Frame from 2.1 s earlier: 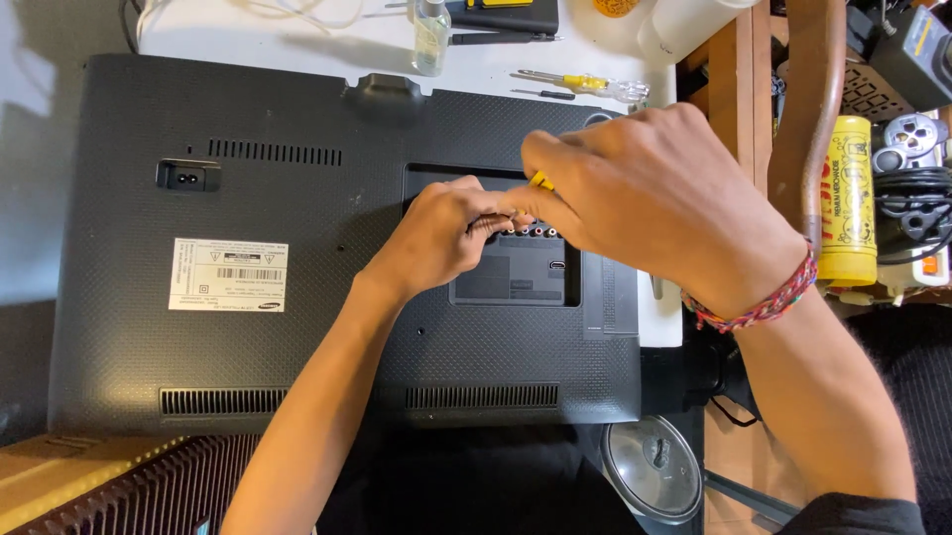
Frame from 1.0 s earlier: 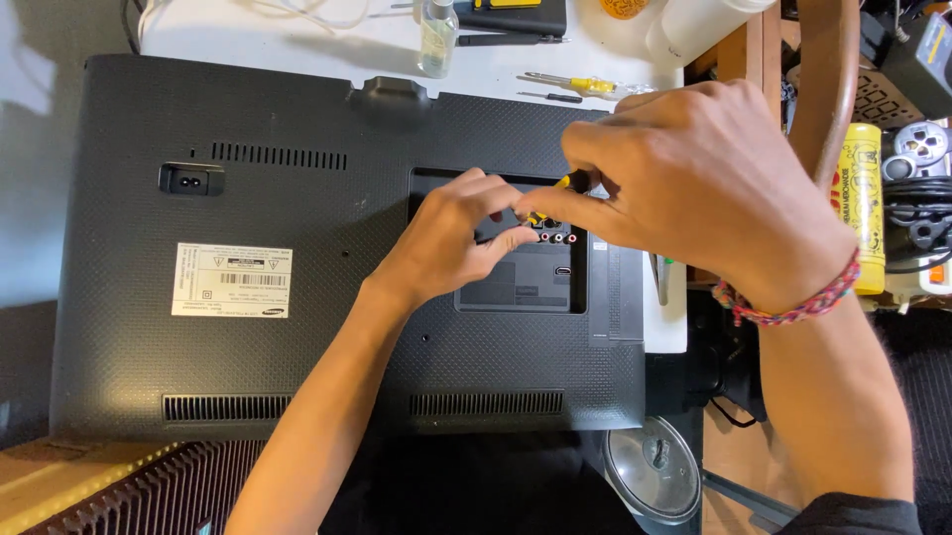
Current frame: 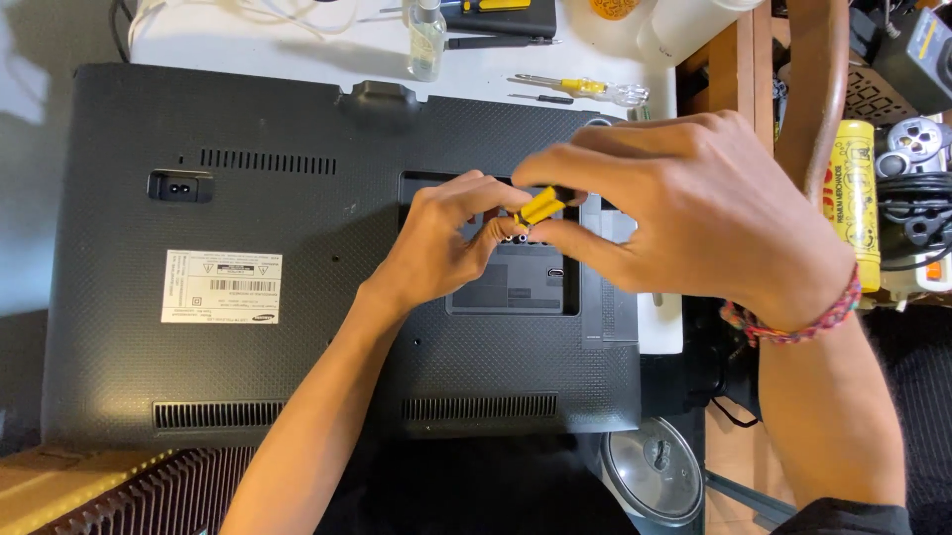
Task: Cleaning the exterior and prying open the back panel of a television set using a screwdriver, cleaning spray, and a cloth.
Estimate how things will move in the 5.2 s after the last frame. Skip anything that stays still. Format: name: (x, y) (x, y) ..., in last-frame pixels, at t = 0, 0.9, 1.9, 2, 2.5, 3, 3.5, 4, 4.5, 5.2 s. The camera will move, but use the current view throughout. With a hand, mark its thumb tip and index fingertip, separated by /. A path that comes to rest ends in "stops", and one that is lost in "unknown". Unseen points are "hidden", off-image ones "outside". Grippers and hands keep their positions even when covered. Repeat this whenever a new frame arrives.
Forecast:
long screwdriver with yellow and black handle: (528, 214) (538, 205) (527, 209) (527, 214) (541, 219) (542, 214) (536, 210) (532, 215) (539, 208) (548, 194)
left hand: (506, 220)/(529, 206) (520, 211)/(535, 200) (532, 226)/(534, 207) (532, 231)/(537, 207) (551, 231)/(533, 221) (547, 226)/(535, 216) (562, 216)/(528, 206) (552, 222)/(513, 226) (556, 213)/(520, 218) (533, 233)/(513, 179)
right hand: (533, 211)/(533, 189) (549, 188)/(554, 190) (515, 228)/(518, 198) (523, 229)/(503, 200) (560, 231)/(530, 214) (563, 214)/(541, 202) (555, 215)/(526, 194) (541, 210)/(526, 198) (550, 206)/(534, 193) (551, 186)/(543, 163)

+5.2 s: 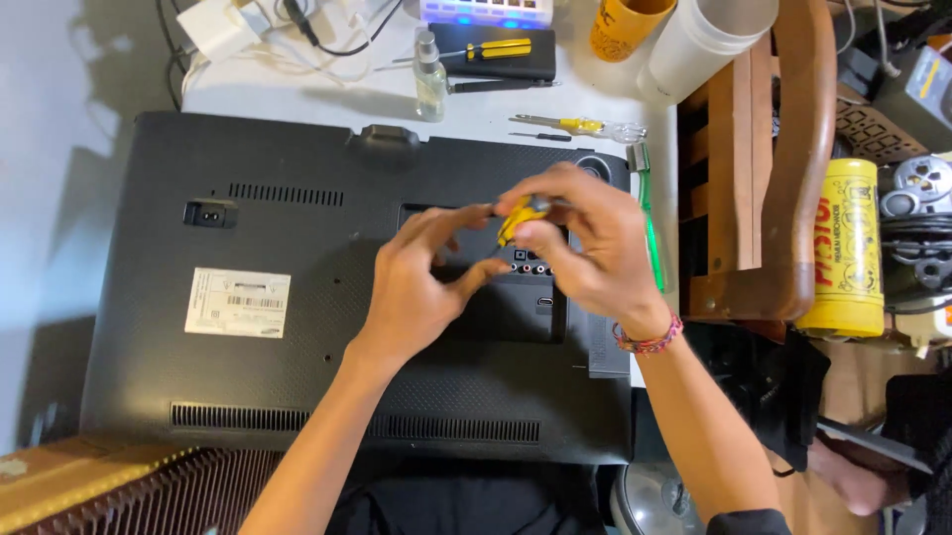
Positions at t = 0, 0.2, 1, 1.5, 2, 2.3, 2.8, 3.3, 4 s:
long screwdriver with yellow and black handle: (510, 229) (550, 186) (513, 213) (514, 212) (513, 218) (519, 218) (525, 218) (515, 236) (500, 347)
left hand: (507, 263)/(488, 213) (478, 299)/(477, 273) (480, 260)/(478, 266) (481, 269)/(477, 269) (486, 263)/(480, 267) (482, 265)/(477, 274) (468, 306)/(473, 297) (496, 376)/(483, 335) (439, 347)/(450, 337)
right hand: (512, 222)/(507, 201) (591, 191)/(614, 190) (535, 246)/(520, 225) (524, 244)/(515, 204) (528, 249)/(505, 213) (528, 250)/(508, 209) (532, 240)/(515, 205) (526, 251)/(511, 226) (514, 359)/(506, 344)

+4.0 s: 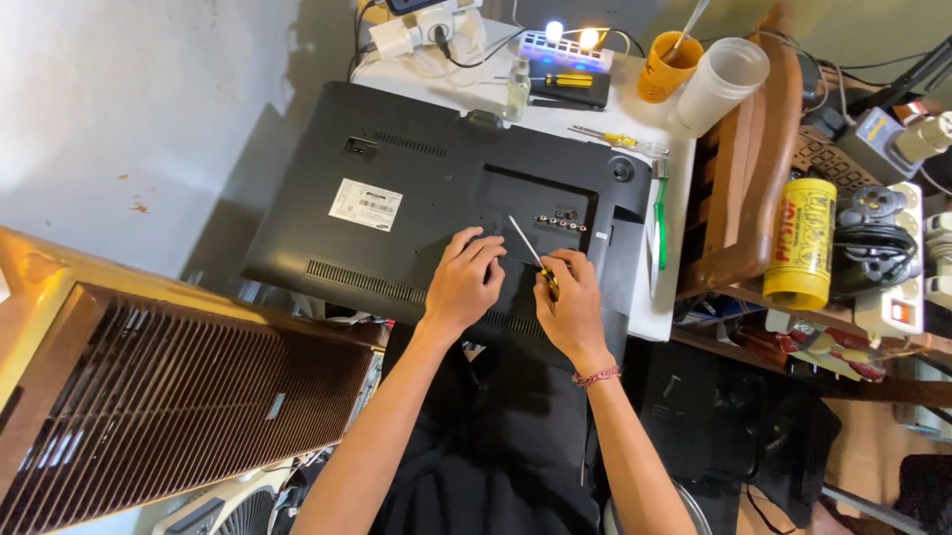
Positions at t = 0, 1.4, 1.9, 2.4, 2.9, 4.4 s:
long screwdriver with yellow and black handle: (537, 259) (614, 291) (636, 165) (580, 128) (588, 140) (588, 140)
green toothbrush: (659, 214) (659, 214) (659, 214) (659, 214) hidden (598, 242)
left hand: (493, 257)/(502, 253) (499, 255)/(510, 256) (503, 238)/(514, 245) (507, 235)/(518, 232) (508, 236)/(519, 234) (510, 240)/(519, 243)
right hand: (545, 276)/(540, 264) (618, 311)/(606, 289) (634, 184)/(636, 166) (592, 138)/(582, 127) (644, 154)/(641, 135) (608, 263)/(595, 250)

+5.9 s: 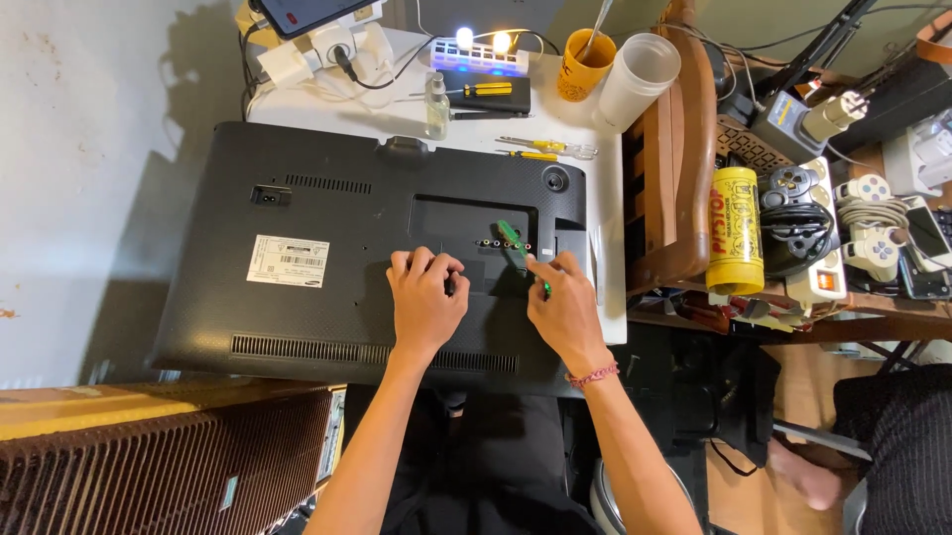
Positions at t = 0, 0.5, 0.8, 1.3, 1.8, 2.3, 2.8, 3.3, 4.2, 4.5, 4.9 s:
green toothbrush: (527, 256) (500, 261) (498, 262) (507, 268) (517, 267) (515, 266) (521, 263) (531, 271) (543, 251) stops
right hand: (541, 282)/(524, 263) (522, 291)/(505, 269) (520, 289)/(503, 269) (524, 299)/(511, 275) (533, 294)/(521, 275) (524, 290)/(513, 270) (532, 287)/(522, 271) (539, 298)/(532, 280) (550, 275)/(539, 258) (552, 281)/(541, 259) (550, 288)/(540, 257)

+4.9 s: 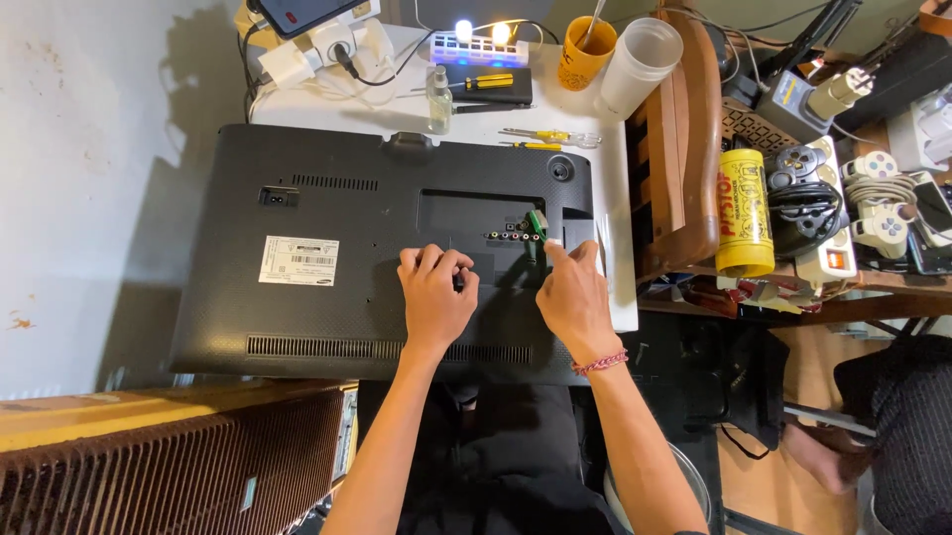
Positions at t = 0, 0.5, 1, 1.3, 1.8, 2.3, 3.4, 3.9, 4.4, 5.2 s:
green toothbrush: (547, 242) (548, 265) (549, 275) (555, 302) (547, 286) (536, 267) (510, 265) (525, 225) (474, 222) (469, 223)
left hand: (459, 270)/(467, 274) (458, 271)/(465, 276) (458, 273)/(465, 278) (457, 274)/(464, 279) (457, 274)/(465, 279) (452, 271)/(461, 269) (446, 270)/(450, 257) (445, 271)/(448, 257) (445, 268)/(442, 251) (418, 262)/(396, 245)
right hand: (559, 277)/(547, 247) (558, 312)/(550, 271) (563, 312)/(551, 283) (576, 331)/(559, 310) (564, 310)/(550, 289) (559, 291)/(542, 274) (525, 292)/(507, 269) (540, 252)/(524, 231) (494, 246)/(474, 227) (486, 246)/(469, 227)

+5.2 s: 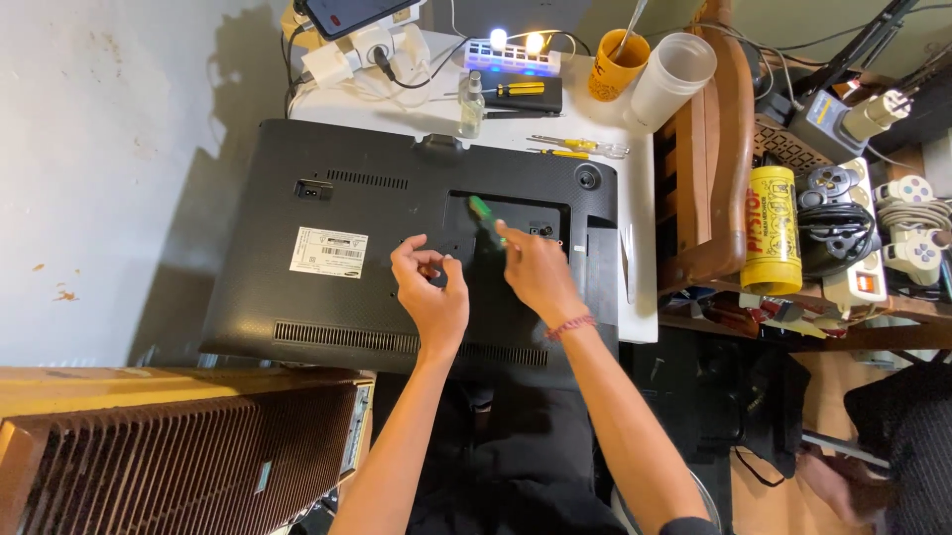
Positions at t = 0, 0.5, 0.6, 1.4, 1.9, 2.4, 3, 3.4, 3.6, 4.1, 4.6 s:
green toothbrush: (497, 226) (478, 239) (475, 227) (478, 221) (480, 229) (481, 219) (486, 213) (544, 222) (585, 230) (562, 231) (537, 229)
left hand: (445, 261)/(426, 242) (452, 267)/(441, 243) (431, 269)/(433, 249) stops
right hand: (513, 249)/(496, 230) (492, 261)/(479, 251) (490, 250)/(475, 235) (491, 243)/(479, 225) (497, 248)/(484, 239) (499, 240)/(485, 230) (501, 231)/(489, 223) (570, 251)/(544, 225) (607, 260)/(583, 235) (579, 266)/(560, 235) (557, 260)/(538, 233)

